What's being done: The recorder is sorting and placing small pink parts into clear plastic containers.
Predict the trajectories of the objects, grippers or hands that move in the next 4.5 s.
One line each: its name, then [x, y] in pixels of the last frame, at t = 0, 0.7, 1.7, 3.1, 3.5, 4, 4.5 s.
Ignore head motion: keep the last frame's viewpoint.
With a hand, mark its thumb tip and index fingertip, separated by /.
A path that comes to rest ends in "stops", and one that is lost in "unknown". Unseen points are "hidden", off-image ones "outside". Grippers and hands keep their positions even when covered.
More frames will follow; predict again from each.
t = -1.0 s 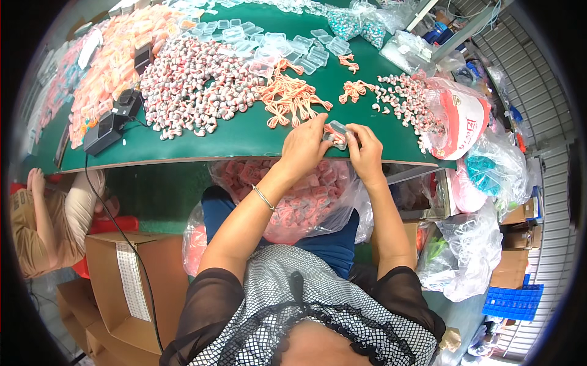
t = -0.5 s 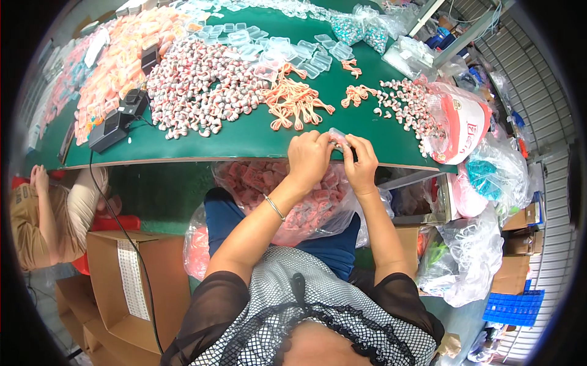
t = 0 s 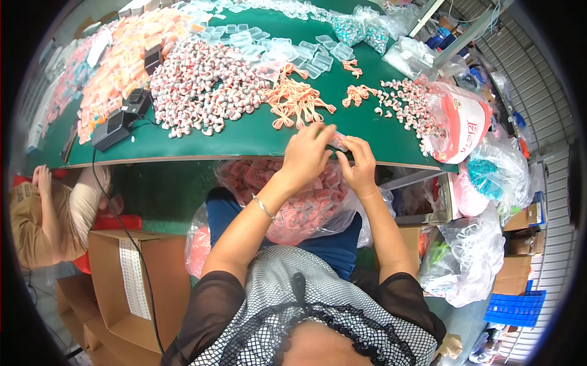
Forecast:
clear plastic case with pink parts: [338, 141] [319, 159] hidden hidden hidden hidden hidden
clear hinged plastic case: [318, 65] [318, 65] [341, 133] [338, 133] [338, 132] [339, 135] [335, 138]
small pink and grey earplugs: hidden hidden hidden [298, 135] [339, 143] stops
left hand: [328, 149]/[331, 128] [314, 165]/[310, 157] [251, 109]/[249, 107] [297, 137]/[297, 130] [333, 140]/[331, 133] [333, 151]/[331, 132] [329, 156]/[328, 135]
right hand: [341, 152]/[345, 142] [321, 131]/[321, 132] [354, 152]/[353, 146] [356, 138]/[358, 132] [341, 143]/[346, 141] [343, 102]/[348, 98] [355, 130]/[354, 124]

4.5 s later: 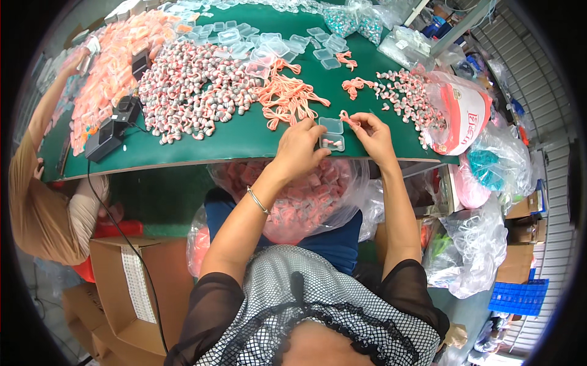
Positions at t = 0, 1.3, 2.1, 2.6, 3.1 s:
coiled pink cord piece: [348, 119] [330, 137] [331, 139] hidden hidden
right hand: [353, 125]/[351, 118] [342, 139]/[342, 135] [342, 129]/[343, 121] [340, 144]/[344, 136] [339, 146]/[342, 139]

